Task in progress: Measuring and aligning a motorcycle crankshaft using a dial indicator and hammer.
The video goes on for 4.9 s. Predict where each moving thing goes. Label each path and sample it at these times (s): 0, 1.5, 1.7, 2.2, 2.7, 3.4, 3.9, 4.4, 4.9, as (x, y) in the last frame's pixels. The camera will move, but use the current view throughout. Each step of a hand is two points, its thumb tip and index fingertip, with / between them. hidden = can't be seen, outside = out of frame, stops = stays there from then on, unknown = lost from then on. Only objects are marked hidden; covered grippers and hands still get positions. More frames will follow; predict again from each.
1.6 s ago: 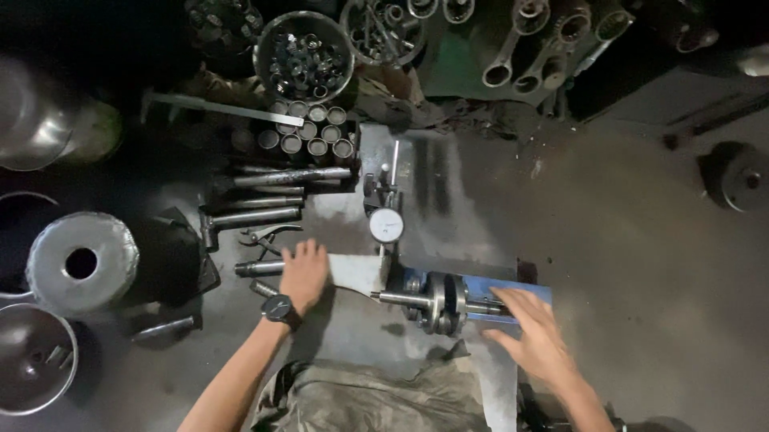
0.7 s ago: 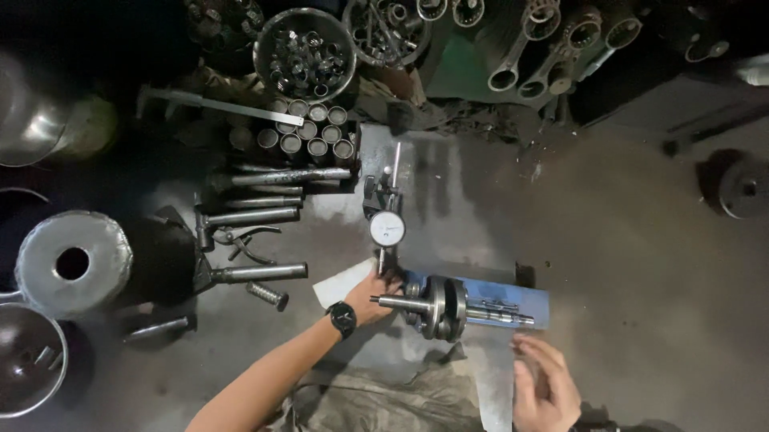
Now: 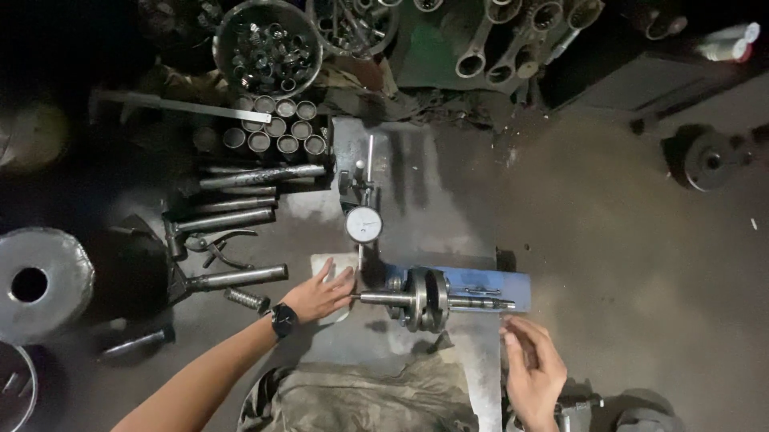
steel crankshaft with connecting rod: (427, 300) (428, 294) (427, 294) (426, 294) (436, 293) (522, 345) outside outside outside
white plastic sheet: (334, 274) (336, 256) stops
left hand: (333, 301)/(349, 290) (407, 319)/(393, 277) (407, 318)/(394, 279) (406, 318)/(393, 280) (385, 301)/(390, 299) (491, 266)/(502, 271) outside/(627, 416) (498, 356)/(511, 333) (532, 395)/(535, 366)
right hand: (511, 334)/(513, 321) (507, 293)/(497, 305) (500, 298)/(494, 301) (501, 295)/(494, 303) (507, 301)/(499, 310) (543, 347)/(483, 286) outside outside outside

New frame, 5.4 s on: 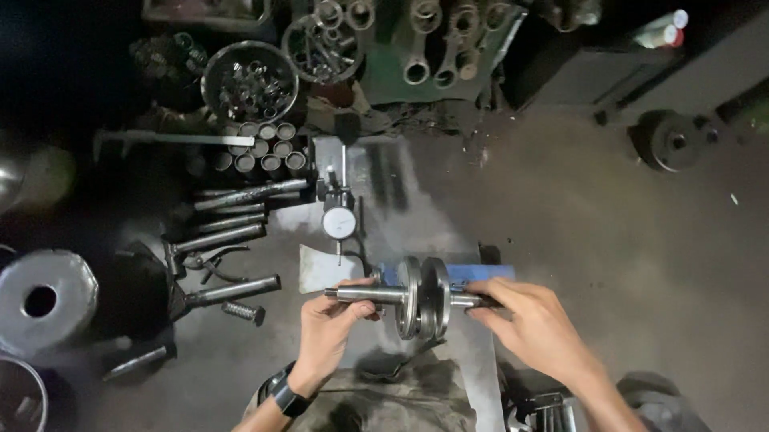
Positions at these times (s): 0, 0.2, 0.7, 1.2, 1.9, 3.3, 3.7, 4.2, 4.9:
steel crankshaft with connecting rod: (423, 298) (405, 296) (399, 292) (406, 297) (405, 295) (419, 319) (461, 316) (660, 406) outside
left hand: (370, 304)/(372, 285) (358, 306)/(359, 288) (358, 303)/(360, 291) (385, 314)/(374, 283) (384, 311)/(376, 285) (356, 272)/(379, 268) (435, 255)/(454, 264) (605, 366)/(602, 320) (554, 414)/(570, 374)
right hand: (474, 316)/(472, 291) (450, 305)/(447, 281) (434, 298)/(433, 281) (479, 289)/(472, 306) (478, 289)/(470, 302) (508, 348)/(495, 352) (514, 351)/(478, 282) (639, 406)/(669, 415) outside

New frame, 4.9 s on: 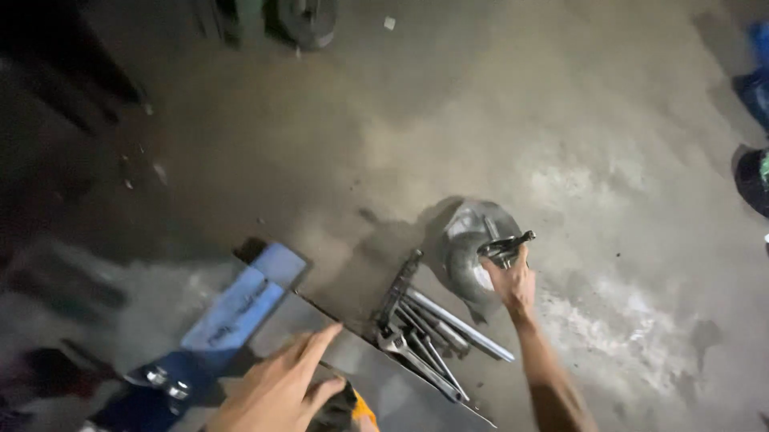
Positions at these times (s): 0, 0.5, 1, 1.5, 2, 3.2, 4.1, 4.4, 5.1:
steel crankshaft with connecting rod: (502, 247) (263, 360) outside (137, 428) (161, 411) (152, 417) (143, 427) (139, 427) outside
left hand: (338, 373)/(332, 314) (200, 422)/(190, 378) outside outside outside outside outside outside outside
right hand: (492, 254)/(508, 247) (299, 396)/(281, 290) outside/(103, 428) (163, 403)/(150, 387) (226, 310)/(246, 322) (220, 339)/(215, 320) (57, 397)/(90, 368) (12, 412)/(82, 385) outside

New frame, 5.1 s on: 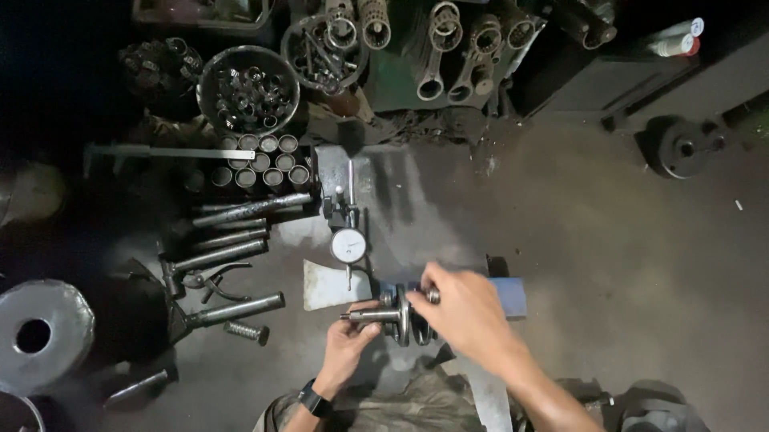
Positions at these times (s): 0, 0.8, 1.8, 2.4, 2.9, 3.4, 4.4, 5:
steel crankshaft with connecting rod: (411, 316) (437, 384) (408, 319) (408, 309) stops
left hand: (376, 327)/(376, 307) (401, 307)/(443, 304) (359, 319)/(365, 308) (358, 314)/(366, 305) (360, 312)/(369, 302) stops
right hand: (408, 296)/(429, 288) (496, 418)/(520, 404) (431, 340)/(422, 331) (463, 311)/(459, 312) (441, 298)/(433, 299) (440, 310)/(444, 304) (432, 319)/(429, 275) (421, 324)/(411, 275)

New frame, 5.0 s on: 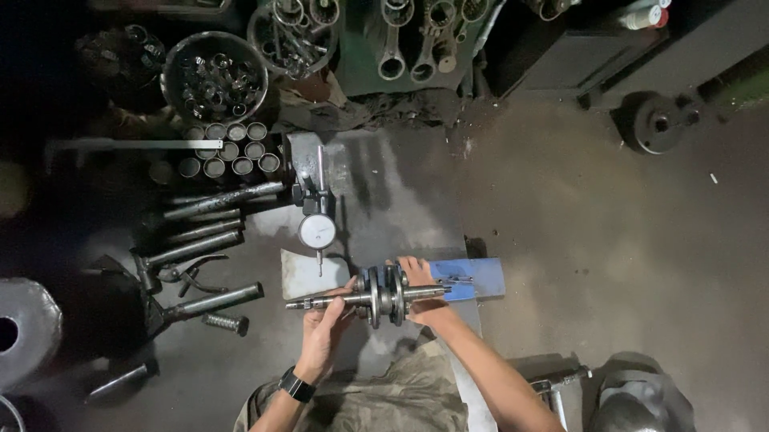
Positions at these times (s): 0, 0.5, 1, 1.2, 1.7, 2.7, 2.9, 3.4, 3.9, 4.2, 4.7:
left hand: (338, 300)/(350, 290) (336, 299)/(350, 286) (336, 301)/(348, 289) (333, 301)/(346, 289) (337, 301)/(350, 289) (334, 304)/(347, 292) (336, 305)/(349, 294) (362, 319)/(346, 281) (361, 322)/(348, 285) (359, 321)/(347, 285) (342, 309)/(344, 295)
right hand: (401, 310)/(389, 262) (398, 301)/(396, 269) (400, 302)/(395, 267) (405, 307)/(396, 270) (401, 305)/(391, 265) (415, 292)/(426, 285) (418, 275)/(428, 288) (445, 274)/(439, 301) (434, 296)/(429, 295) (435, 286)/(431, 305) (431, 295)/(424, 290)

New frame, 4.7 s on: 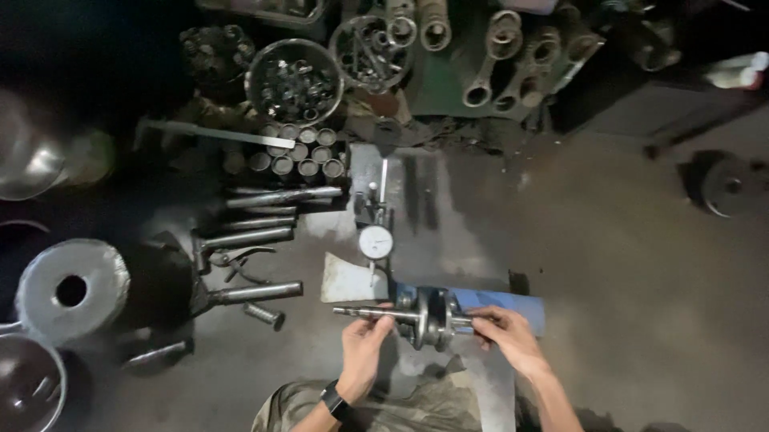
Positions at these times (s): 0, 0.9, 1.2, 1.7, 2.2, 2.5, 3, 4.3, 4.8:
steel crankshaft with connecting rod: (431, 318) (564, 377) outside outside outside (528, 383) (411, 312) (453, 314) (453, 314)
left hand: (388, 321)/(390, 307) (563, 304)/(567, 309) (557, 354)/(557, 315) (413, 272)/(418, 250) (492, 361)/(497, 339) (460, 363)/(449, 351) (361, 316)/(367, 301) unknown
right hand: (478, 320)/(469, 314) (560, 420)/(564, 333) outside outside outside outside/(574, 330) (449, 324)/(446, 302) outside (706, 420)/(700, 430)

